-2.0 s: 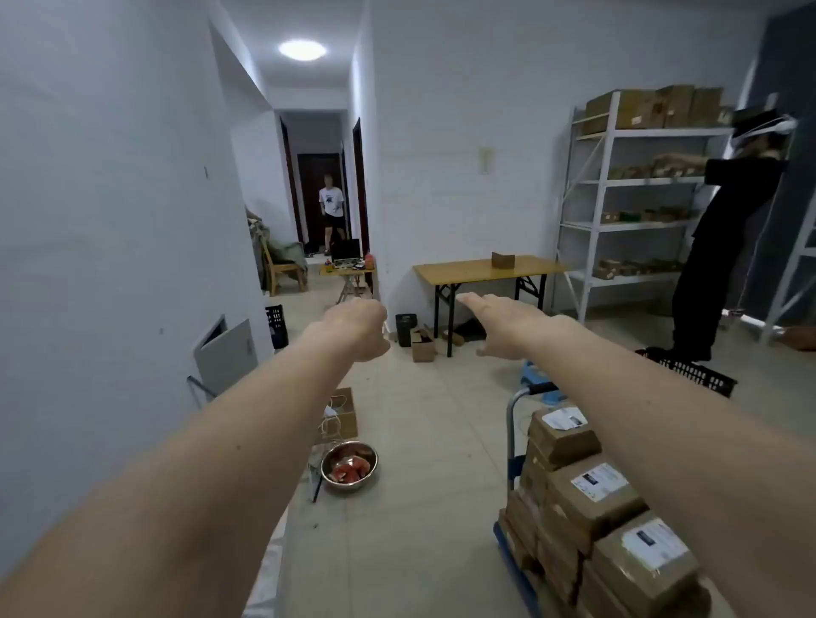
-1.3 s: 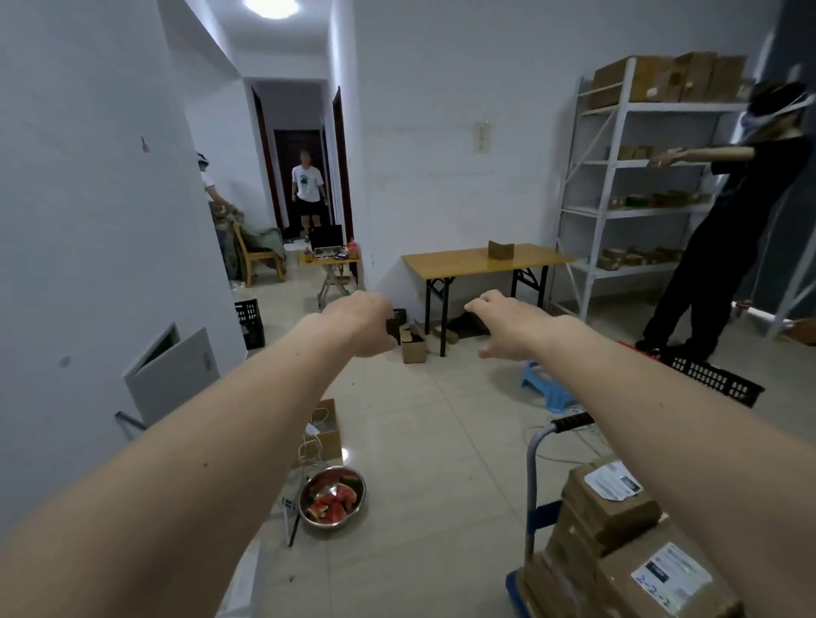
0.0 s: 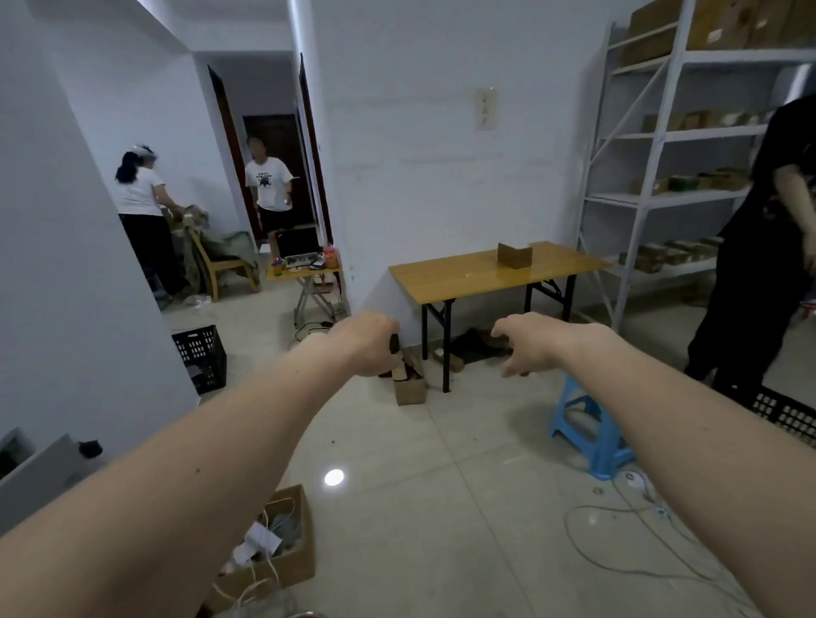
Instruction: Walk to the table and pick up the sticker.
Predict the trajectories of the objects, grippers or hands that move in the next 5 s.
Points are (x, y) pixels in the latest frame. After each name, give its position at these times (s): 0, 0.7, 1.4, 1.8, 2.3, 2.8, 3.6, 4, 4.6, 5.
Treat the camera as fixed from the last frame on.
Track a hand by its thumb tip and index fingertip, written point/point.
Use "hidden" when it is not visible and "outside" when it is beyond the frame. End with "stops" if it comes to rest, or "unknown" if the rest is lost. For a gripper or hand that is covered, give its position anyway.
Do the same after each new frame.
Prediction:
left hand: (398, 355)/(397, 329) (453, 260)/(452, 242) (494, 229)/(490, 218) (498, 225)/(494, 215) (491, 218)/(488, 211) (493, 216)/(489, 212) (500, 223)/(495, 221) (504, 241)/(499, 240) (496, 271)/(492, 266) (502, 280)/(494, 274)
right hand: (500, 374)/(492, 333) (504, 268)/(503, 250) (521, 228)/(516, 212) (521, 227)/(517, 213) (508, 215)/(503, 203) (504, 214)/(497, 206) (510, 220)/(503, 215) (510, 240)/(500, 236) (503, 268)/(498, 266) (514, 276)/(508, 275)

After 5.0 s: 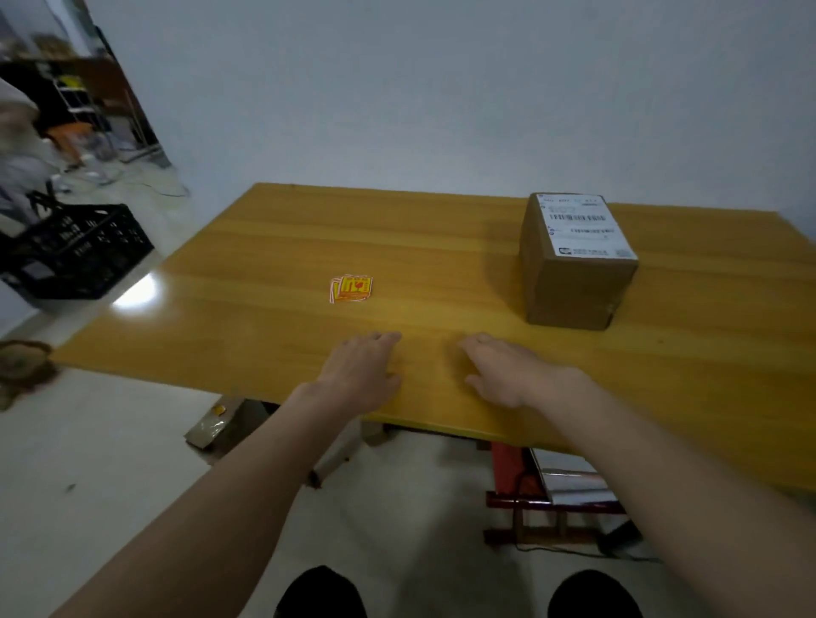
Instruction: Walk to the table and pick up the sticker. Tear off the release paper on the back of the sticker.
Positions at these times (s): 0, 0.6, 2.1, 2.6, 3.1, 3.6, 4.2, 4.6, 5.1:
yellow and red fragile sticker: (356, 287) (356, 287) (425, 370) (431, 400) (440, 421) (470, 453) (458, 420) (456, 423) (452, 426)
left hand: (398, 374)/(398, 329) (360, 352)/(350, 345) (390, 422)/(393, 385) (393, 446)/(393, 402) (419, 470)/(411, 410) (463, 468)/(464, 466) (454, 435)/(452, 445) (461, 420)/(464, 433) (450, 425)/(453, 438)
right hand: (465, 374)/(462, 347) (371, 338)/(367, 303) (420, 431)/(428, 360) (448, 440)/(434, 385) (463, 432)/(448, 415) (478, 433)/(476, 456) (482, 403)/(472, 410) (441, 414)/(454, 418) (438, 422)/(441, 403)

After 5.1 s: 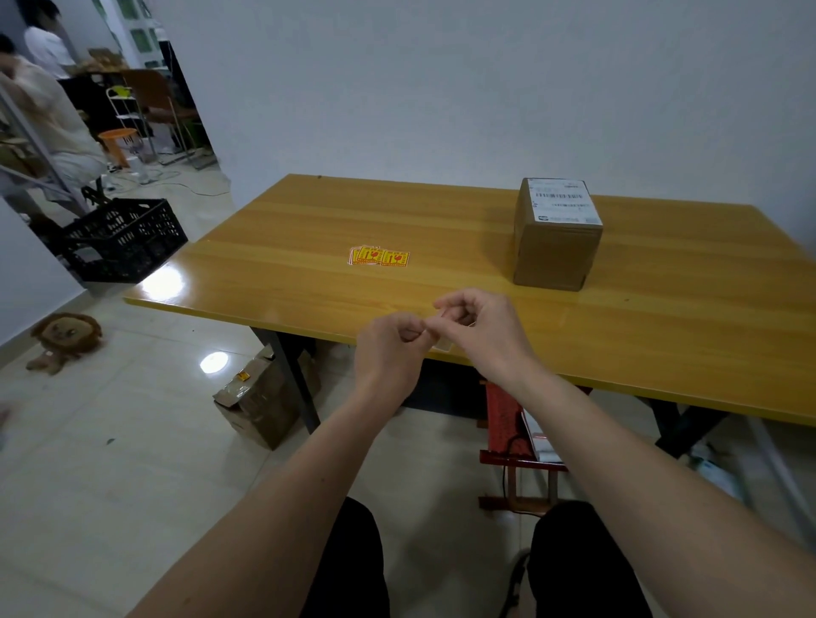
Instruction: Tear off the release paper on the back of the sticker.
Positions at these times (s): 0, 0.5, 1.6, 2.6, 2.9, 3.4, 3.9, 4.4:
yellow and red fragile sticker: (441, 336) (436, 320) (440, 345) (435, 336) (433, 336) (432, 334) (446, 324) (447, 328)
right hand: (427, 317)/(430, 307) (450, 311)/(446, 310) (421, 327)/(435, 330) (430, 324)/(431, 328) (430, 314)/(430, 330) (427, 323)/(431, 332) (437, 325)/(439, 337) (448, 337)/(446, 343)

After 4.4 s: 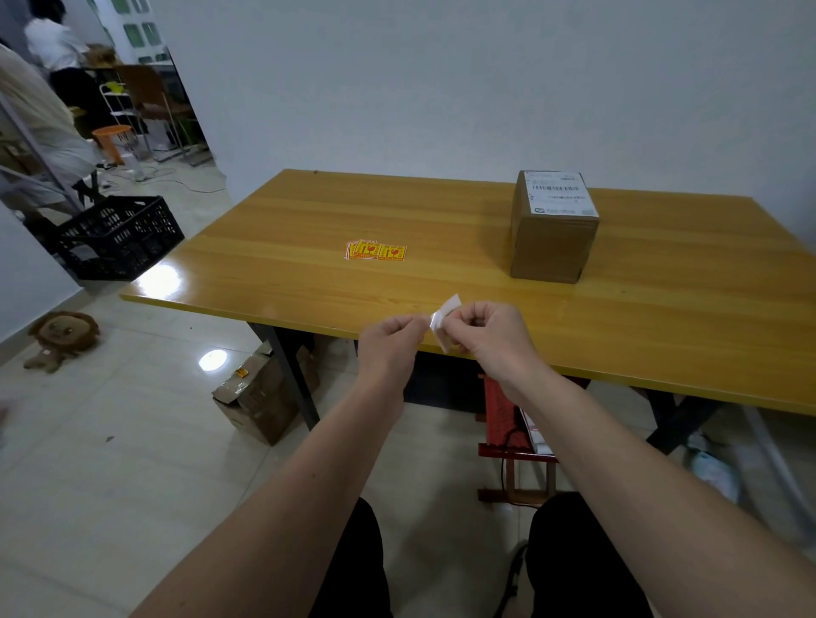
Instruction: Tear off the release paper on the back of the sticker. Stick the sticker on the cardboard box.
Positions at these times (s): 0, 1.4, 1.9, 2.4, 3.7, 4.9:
yellow and red fragile sticker: (444, 320) (418, 319) (410, 312) (404, 309) (425, 307) (439, 305)
white release paper: (447, 317) (436, 319) (435, 311) (442, 311) (493, 331) hidden
left hand: (432, 317)/(437, 319) (399, 314)/(404, 314) (392, 317)/(396, 316) (386, 319)/(386, 322) (406, 315)/(405, 312) (413, 318)/(398, 304)
right hand: (444, 328)/(443, 335) (449, 327)/(450, 331) (453, 323)/(452, 330) (464, 322)/(463, 328) (502, 324)/(494, 326) (451, 321)/(453, 322)

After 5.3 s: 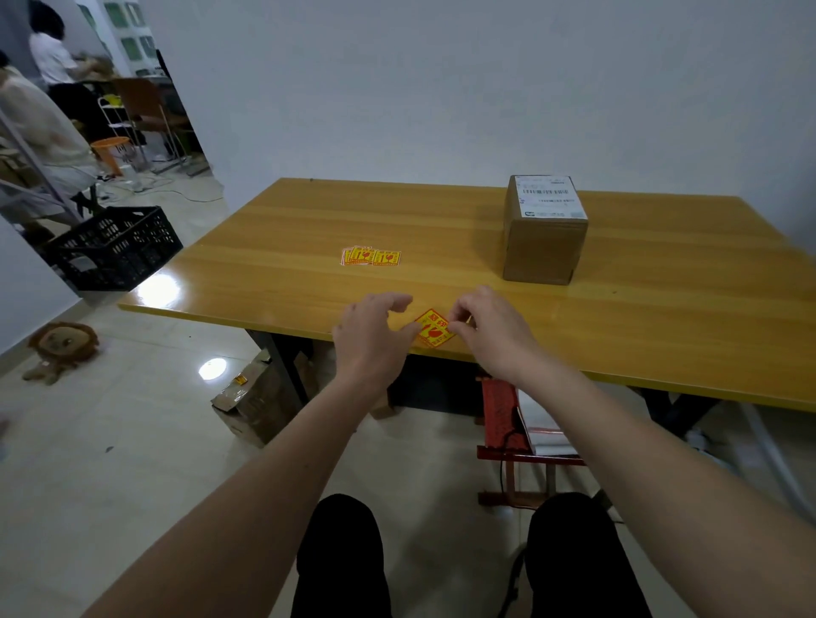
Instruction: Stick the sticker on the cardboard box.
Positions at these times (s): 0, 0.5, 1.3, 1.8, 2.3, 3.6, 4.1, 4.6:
yellow and red fragile sticker: (432, 327) (445, 331) (536, 283) (562, 242) (556, 233) stops
left hand: (421, 320)/(412, 292) (435, 330)/(432, 333) (510, 282)/(519, 292) (527, 240)/(522, 206) (535, 234)/(532, 207) (539, 233)/(534, 211) (535, 246)/(533, 212) (523, 222)/(532, 213)
right hand: (447, 318)/(448, 324) (471, 307)/(462, 295) (541, 282)/(549, 286) (566, 246)/(572, 244) (559, 239)/(567, 238) (557, 230)/(559, 245) (552, 252)/(579, 256) (596, 255)/(591, 260)

